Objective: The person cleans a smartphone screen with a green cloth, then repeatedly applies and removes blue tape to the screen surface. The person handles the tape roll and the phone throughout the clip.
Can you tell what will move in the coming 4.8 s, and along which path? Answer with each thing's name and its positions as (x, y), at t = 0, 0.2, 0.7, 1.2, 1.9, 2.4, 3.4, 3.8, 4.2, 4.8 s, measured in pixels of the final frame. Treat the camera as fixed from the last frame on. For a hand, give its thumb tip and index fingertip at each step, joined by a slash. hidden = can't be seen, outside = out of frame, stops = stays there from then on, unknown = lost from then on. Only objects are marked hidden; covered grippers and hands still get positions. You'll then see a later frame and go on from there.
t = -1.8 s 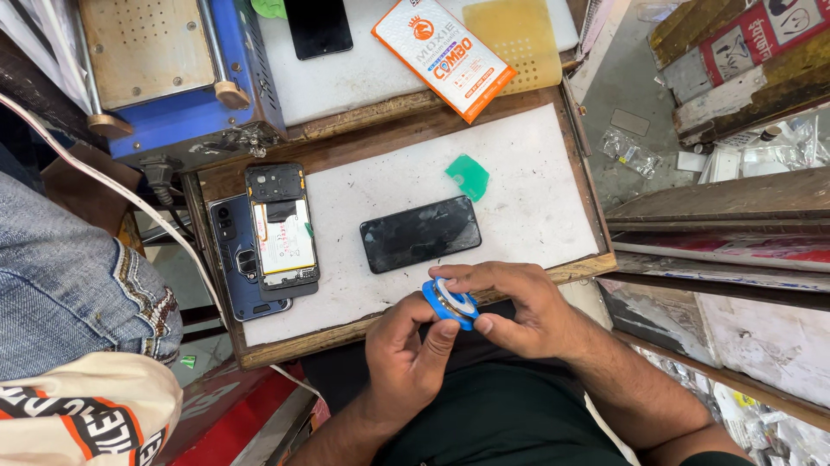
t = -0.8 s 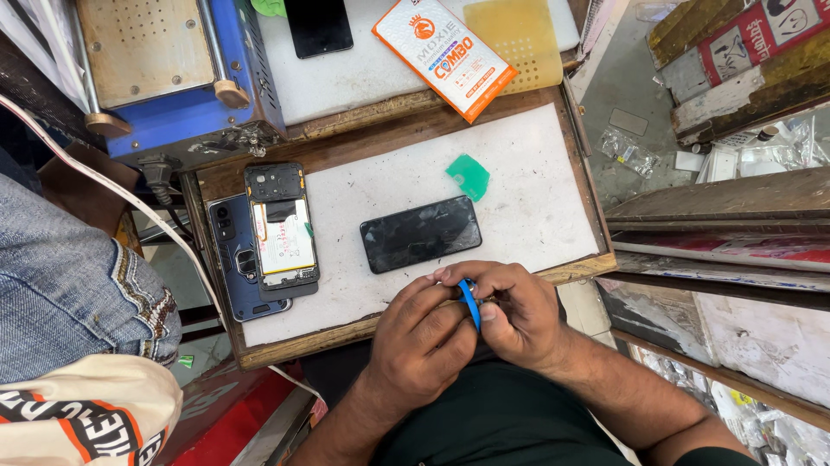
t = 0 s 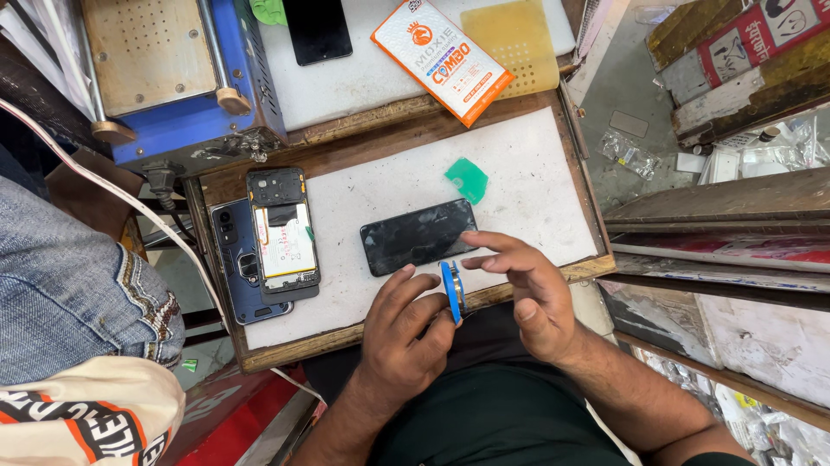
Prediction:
small blue and white spool: (453, 291) (452, 290) (439, 280) (439, 286) (443, 297) (456, 316) (467, 315) (470, 309) (454, 293) (452, 283)
left hand: (459, 315)/(449, 320) (457, 312)/(447, 316) (447, 307)/(440, 301) (439, 307)/(441, 305) (455, 314)/(448, 311) (485, 340)/(471, 329) (478, 347)/(469, 345) (485, 337)/(475, 335) (466, 326)/(452, 323) (468, 312)/(456, 313)
right hand: (527, 305)/(488, 266) (487, 320)/(472, 291) (491, 287)/(470, 293) (472, 304)/(451, 261) (473, 311)/(448, 282) (480, 311)/(469, 308) (503, 291)/(474, 274) (485, 331)/(465, 287) (495, 299)/(489, 265) (476, 304)/(478, 294)

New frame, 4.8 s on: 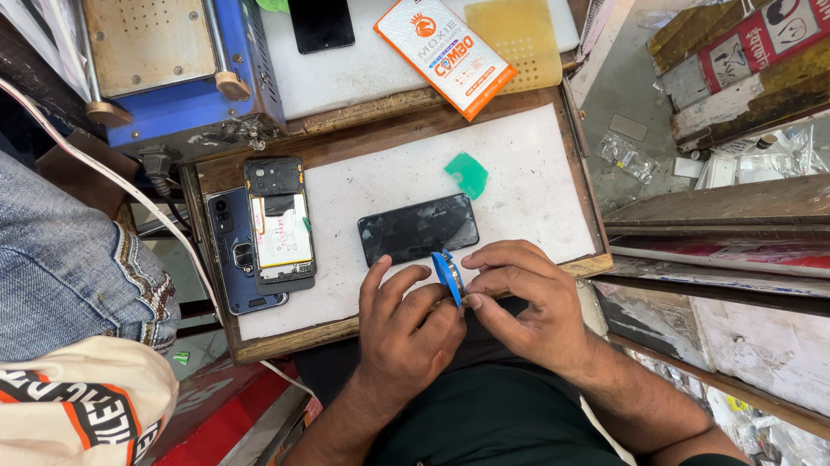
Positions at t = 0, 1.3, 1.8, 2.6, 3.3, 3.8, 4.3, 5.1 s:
small blue and white spool: (449, 278) (467, 302) (428, 265) (425, 257) (473, 263) (409, 270) (328, 279) (404, 314)
left hand: (464, 308)/(452, 309) (448, 327)/(439, 323) (401, 279)/(403, 256) (440, 288)/(437, 269) (460, 274)/(454, 242) (401, 273)/(405, 251) (325, 279)/(309, 253) (391, 313)/(387, 280)
right hand: (473, 300)/(475, 290) (512, 263)/(510, 266) (521, 286)/(518, 287) (516, 238)/(511, 248) (565, 221)/(558, 227) (554, 215)/(554, 220) (660, 130)/(669, 126) (450, 306)/(443, 293)

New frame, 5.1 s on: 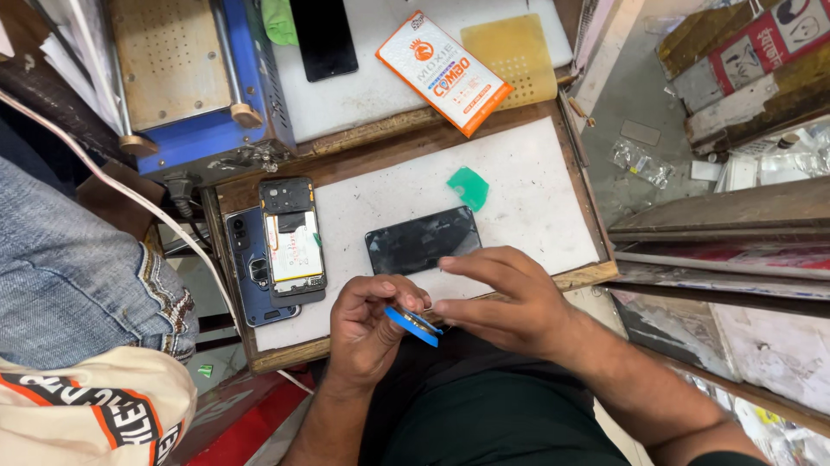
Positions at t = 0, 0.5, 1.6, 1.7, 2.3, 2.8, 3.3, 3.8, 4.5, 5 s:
small blue and white spool: (412, 324) (400, 300) (439, 300) (440, 298) (439, 309) (429, 314) (438, 314) (435, 303) (428, 307) (441, 321)
left hand: (399, 323)/(395, 291) (395, 302)/(380, 276) (440, 307)/(431, 292) (442, 306)/(431, 292) (444, 306)/(432, 286) (444, 314)/(407, 278) (444, 310)/(438, 265) (425, 312)/(403, 261) (418, 315)/(395, 269) (427, 327)/(402, 282)
right hand: (457, 315)/(450, 302) (556, 271)/(548, 270) (454, 324)/(449, 286) (445, 337)/(446, 293) (475, 304)/(482, 300) (464, 309)/(456, 288) (457, 319)/(453, 304) (509, 270)/(508, 271) (578, 211)/(578, 196) (471, 314)/(474, 310)

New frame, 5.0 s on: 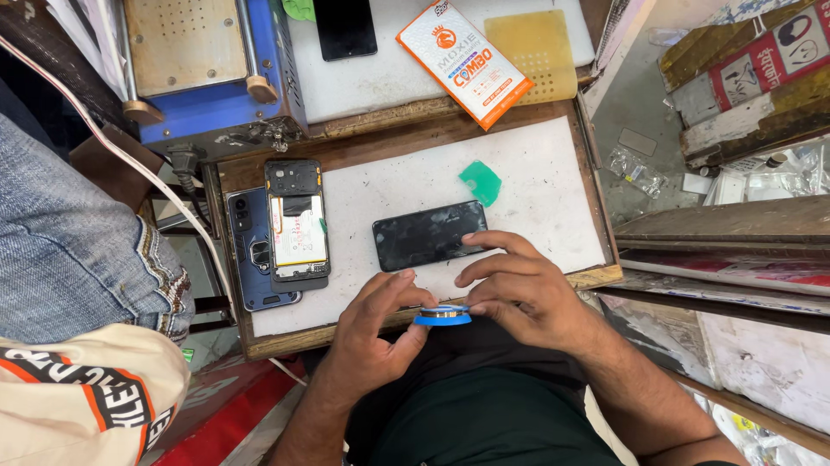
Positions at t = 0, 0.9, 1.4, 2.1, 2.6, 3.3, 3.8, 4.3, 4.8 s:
small blue and white spool: (442, 316) (432, 316) (406, 309) (364, 297) (388, 241) (368, 264) (419, 225) (427, 205) (403, 205)
left hand: (426, 321)/(408, 274) (414, 326)/(410, 275) (401, 318)/(391, 268) (362, 294)/(372, 274) (381, 228)/(390, 221) (361, 251)/(376, 246) (439, 227)/(445, 213) (429, 224)/(452, 207) (413, 216)/(429, 209)
right hand: (472, 311)/(476, 306) (488, 301)/(483, 302) (608, 260)/(607, 256) (523, 281)/(520, 266) (553, 194)/(543, 212) (452, 209)/(440, 229) (517, 201)/(505, 227) (475, 249)/(479, 207) (491, 254)/(497, 225)

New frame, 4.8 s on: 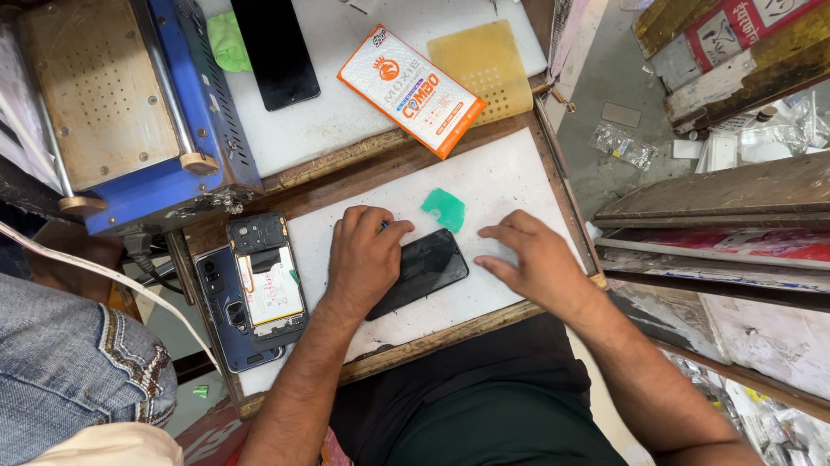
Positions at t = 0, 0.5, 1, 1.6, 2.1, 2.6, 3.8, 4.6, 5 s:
small blue and white spool: (384, 227) (355, 230) (362, 255) (378, 249) (371, 236) (395, 228) (402, 214) (389, 231) (392, 222)
left hand: (396, 236)/(410, 227) (364, 219)/(370, 194) (351, 241)/(343, 169) (382, 237)/(378, 172) (370, 213)/(371, 165) (398, 216)/(392, 183) (406, 240)/(408, 211) (396, 228)/(403, 210) (421, 226)/(411, 220)
right hand: (479, 265)/(481, 235) (742, 159)/(749, 137) (645, 158)/(654, 139) (412, 236)/(413, 232) (433, 218)/(434, 215) (420, 227)/(427, 223) (513, 204)/(522, 200) (557, 200)/(535, 206) (488, 240)/(481, 259)

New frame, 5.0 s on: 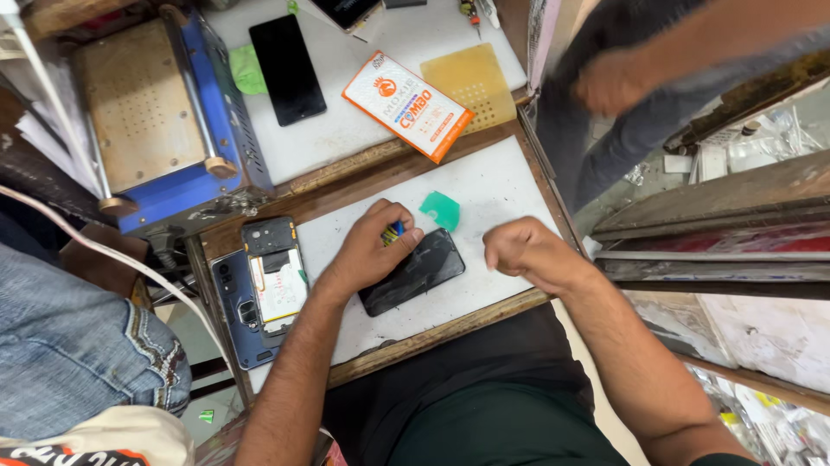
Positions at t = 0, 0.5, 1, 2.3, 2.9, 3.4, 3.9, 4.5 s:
left hand: (422, 235)/(412, 230) (399, 247)/(419, 228) (403, 248)/(422, 232) (398, 243)/(416, 235) (398, 244)/(417, 235) (403, 245)/(425, 231) (401, 232)/(419, 228) (406, 243)/(431, 231)
right hand: (484, 243)/(478, 262) (450, 268)/(453, 225) (456, 286)/(458, 236) (461, 292)/(462, 242) (461, 290)/(467, 245) (460, 284)/(473, 248) (458, 280)/(466, 240) (457, 280)/(478, 250)

